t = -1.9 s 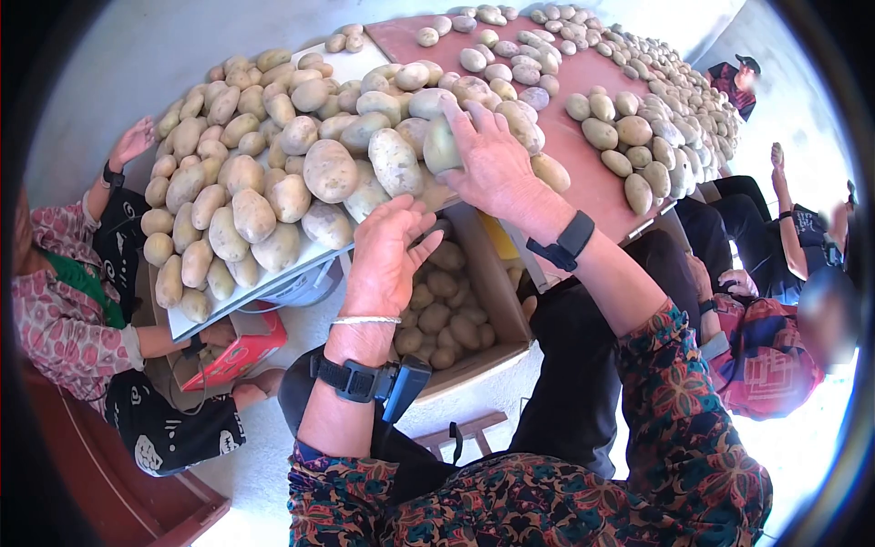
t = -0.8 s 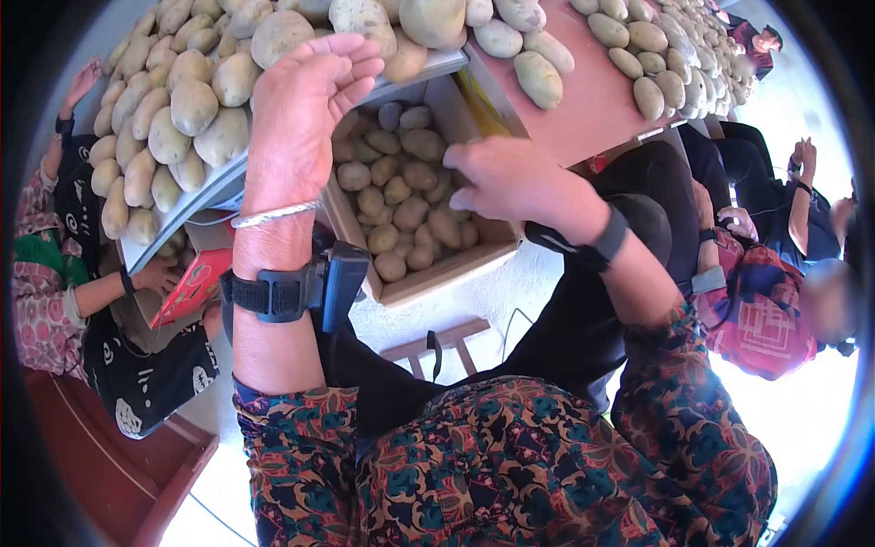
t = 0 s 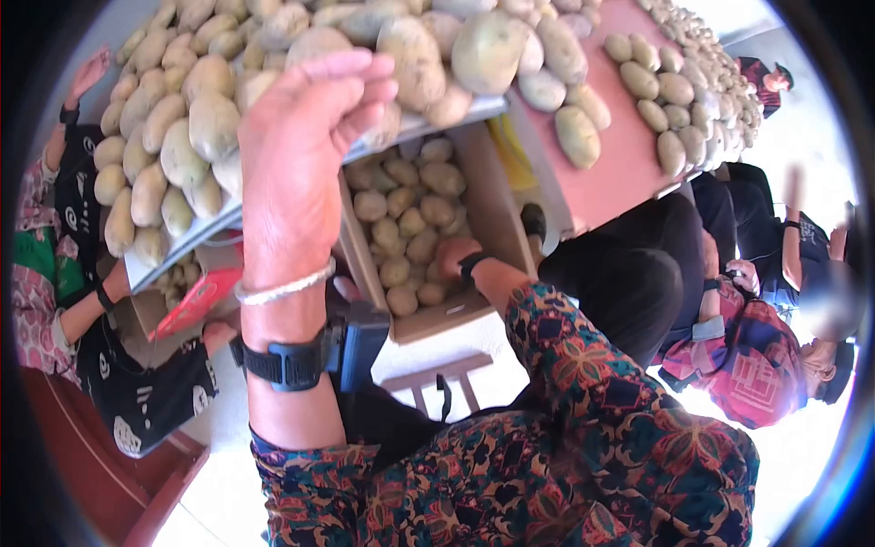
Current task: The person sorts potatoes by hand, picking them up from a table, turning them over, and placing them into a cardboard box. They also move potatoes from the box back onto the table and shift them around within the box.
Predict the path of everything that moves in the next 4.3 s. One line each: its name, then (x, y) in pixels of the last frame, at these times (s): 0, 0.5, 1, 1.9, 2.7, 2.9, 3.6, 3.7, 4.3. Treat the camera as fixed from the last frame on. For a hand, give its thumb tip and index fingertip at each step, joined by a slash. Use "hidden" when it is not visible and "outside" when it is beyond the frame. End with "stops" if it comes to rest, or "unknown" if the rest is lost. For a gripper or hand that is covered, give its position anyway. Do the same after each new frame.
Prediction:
greyish oval potato: hidden (462, 205) outside hidden hidden hidden hidden hidden hidden
left hand: (344, 83)/(359, 61) (356, 90)/(369, 69) (382, 93)/(393, 73) (484, 123)/(467, 78) (485, 118)/(438, 62) (486, 123)/(435, 67) (479, 123)/(432, 71) (473, 126)/(430, 72) (454, 130)/(432, 75)
right hand: (444, 270)/(449, 262) (476, 235)/(454, 162) (548, 4)/outside outside outside outside outside outside outside

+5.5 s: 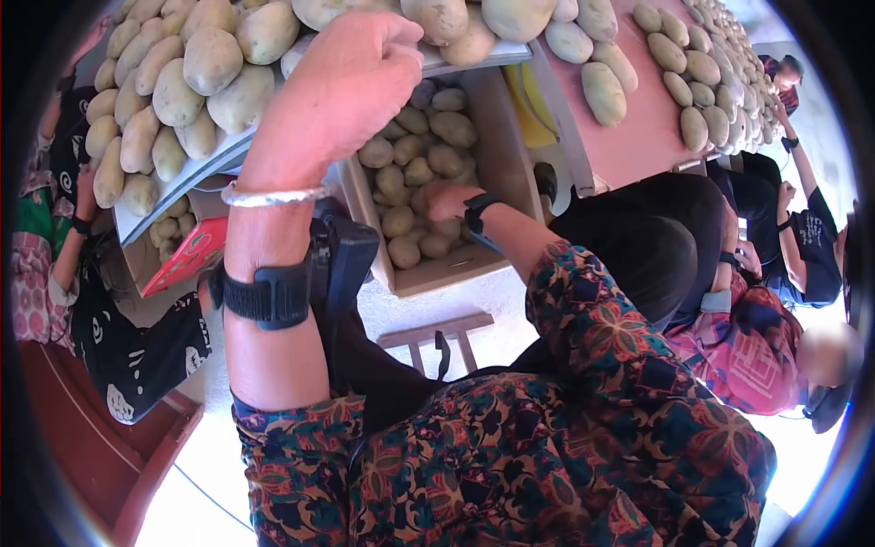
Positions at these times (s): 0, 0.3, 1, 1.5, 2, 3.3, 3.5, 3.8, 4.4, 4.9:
plump pale potato: hidden hidden hidden (460, 151) outside hidden hidden hidden outside outside
long pale speckled potato: hidden hidden hidden hidden hidden hidden hidden hidden (474, 85) outside
left hand: (426, 57)/(412, 35) (410, 62)/(401, 41) (399, 55)/(395, 34) (398, 59)/(394, 32) (416, 61)/(411, 31) (406, 61)/(403, 38) (402, 62)/(400, 38) (402, 55)/(396, 34) (367, 62)/(370, 38) (361, 61)/(368, 36)
right hand: (435, 218)/(437, 213) (427, 210)/(426, 203) (427, 195)/(428, 194) (494, 157)/(454, 115) outside (447, 138)/(456, 118) (445, 143)/(456, 122) (439, 180)/(448, 164) (511, 63)/(473, 30) outside

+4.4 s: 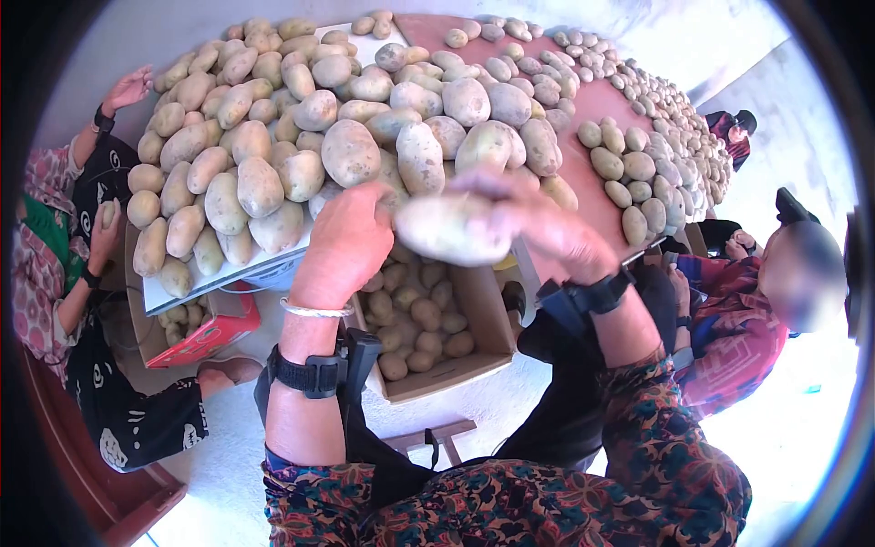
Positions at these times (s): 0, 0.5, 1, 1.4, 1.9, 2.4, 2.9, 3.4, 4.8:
long pale speckled potato: (451, 228) (423, 81) stops
rounded pale potato: hidden hidden hidden hidden hidden (383, 293) (415, 230) (366, 86) hidden
left hand: (380, 214)/(380, 192) (377, 213)/(379, 192) (369, 211)/(367, 192) (359, 213)/(358, 189) (361, 216)/(361, 190) (373, 205)/(367, 186) (365, 211)/(365, 191) (367, 207)/(368, 190) (359, 207)/(361, 188)
right hand: (472, 226)/(450, 195) (445, 107)/(430, 74) (440, 278)/(435, 266) (434, 307)/(433, 300) (375, 297)/(377, 274) (377, 278)/(372, 289) (415, 232)/(388, 212) (367, 92)/(379, 61) (420, 325)/(427, 316)

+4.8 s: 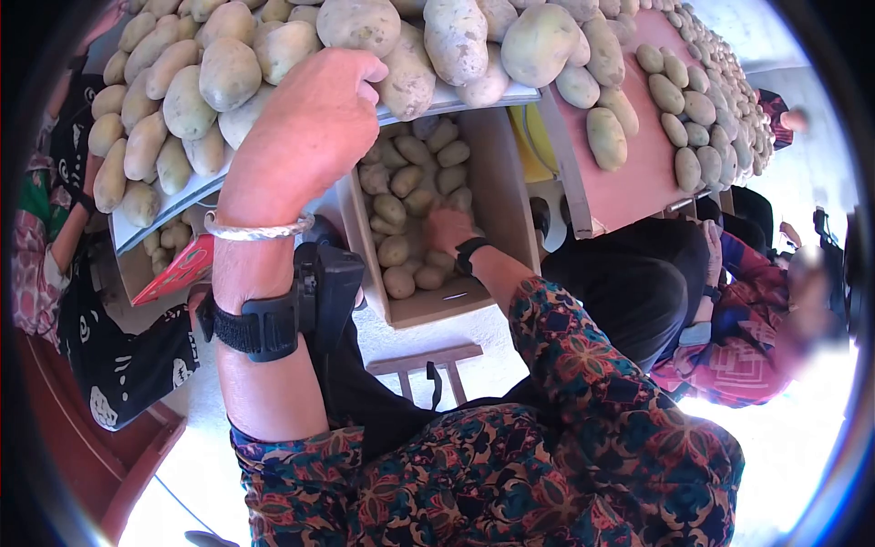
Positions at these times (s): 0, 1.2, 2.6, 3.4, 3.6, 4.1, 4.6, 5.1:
left hand: (363, 95)/(369, 70) (359, 95)/(367, 74) (354, 110)/(358, 84) (354, 105)/(359, 75) (355, 108)/(361, 75) (361, 107)/(370, 73) stops
right hand: (429, 232)/(437, 223) outside (391, 194)/(394, 187) (420, 158)/(424, 164) (410, 192)/(417, 182) (406, 205)/(413, 196) (384, 234)/(385, 216) (373, 218)/(383, 217)

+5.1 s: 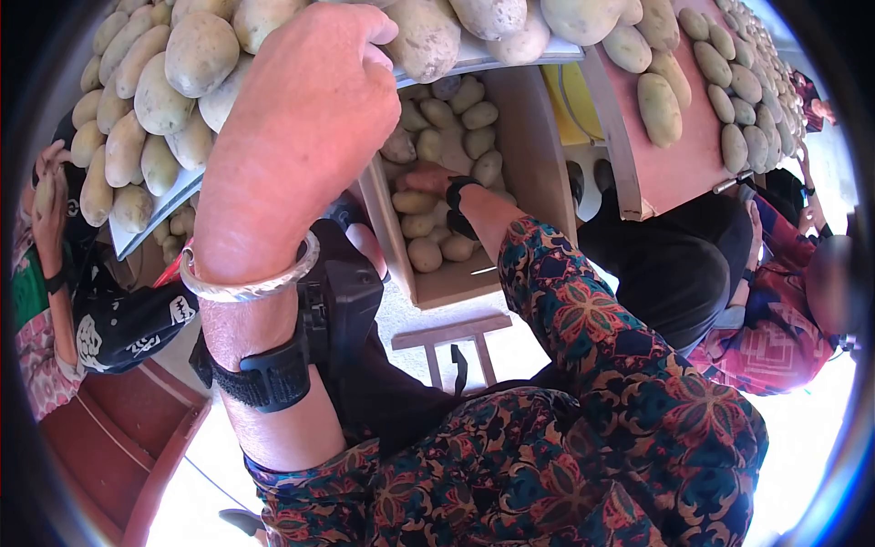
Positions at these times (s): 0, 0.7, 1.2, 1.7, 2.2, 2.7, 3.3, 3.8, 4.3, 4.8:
yellowish oblong potato: (414, 201) (414, 201) (448, 194) hidden hidden hidden hidden hidden hidden hidden
left hand: (377, 64)/(383, 29) (366, 53)/(369, 25) (344, 64)/(357, 42) (326, 64)/(346, 47) (339, 73)/(349, 48) (343, 74)/(354, 38) (345, 73)/(355, 43) (343, 70)/(355, 37) (341, 77)/(349, 36) (349, 67)/(357, 29)
right hand: (395, 187)/(406, 186) (428, 206)/(424, 197) (452, 198)/(429, 156) unknown

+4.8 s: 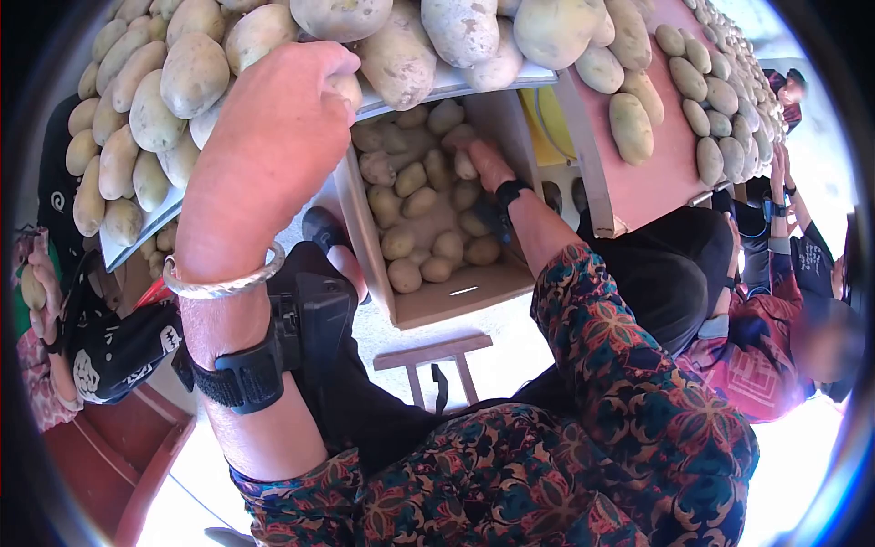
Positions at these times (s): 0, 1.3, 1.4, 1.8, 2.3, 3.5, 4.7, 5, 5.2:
blemished tan oblong potato: hidden (446, 218) (452, 227) (567, 250) (516, 212) (486, 160) (523, 230) (454, 242) (286, 210)
small smooth pale potato: (466, 163) (485, 241) (500, 251) (599, 315) (602, 203) (595, 177) hidden hidden hidden
left hand: (329, 96)/(338, 58) (337, 118)/(350, 104) (361, 142)/(375, 133) (561, 294)/(530, 208) (516, 141)/(548, 188) (507, 156)/(502, 114) (533, 267)/(510, 166) (506, 267)/(456, 203) (263, 178)/(295, 144)
right hand: (452, 144)/(449, 149) (457, 229)/(447, 187) (467, 244)/(445, 186) (573, 305)/(568, 186) (632, 148)/(608, 140) (603, 107)/(566, 115) (591, 229)/(509, 175) (616, 270)/(524, 198) (617, 239)/(547, 199)

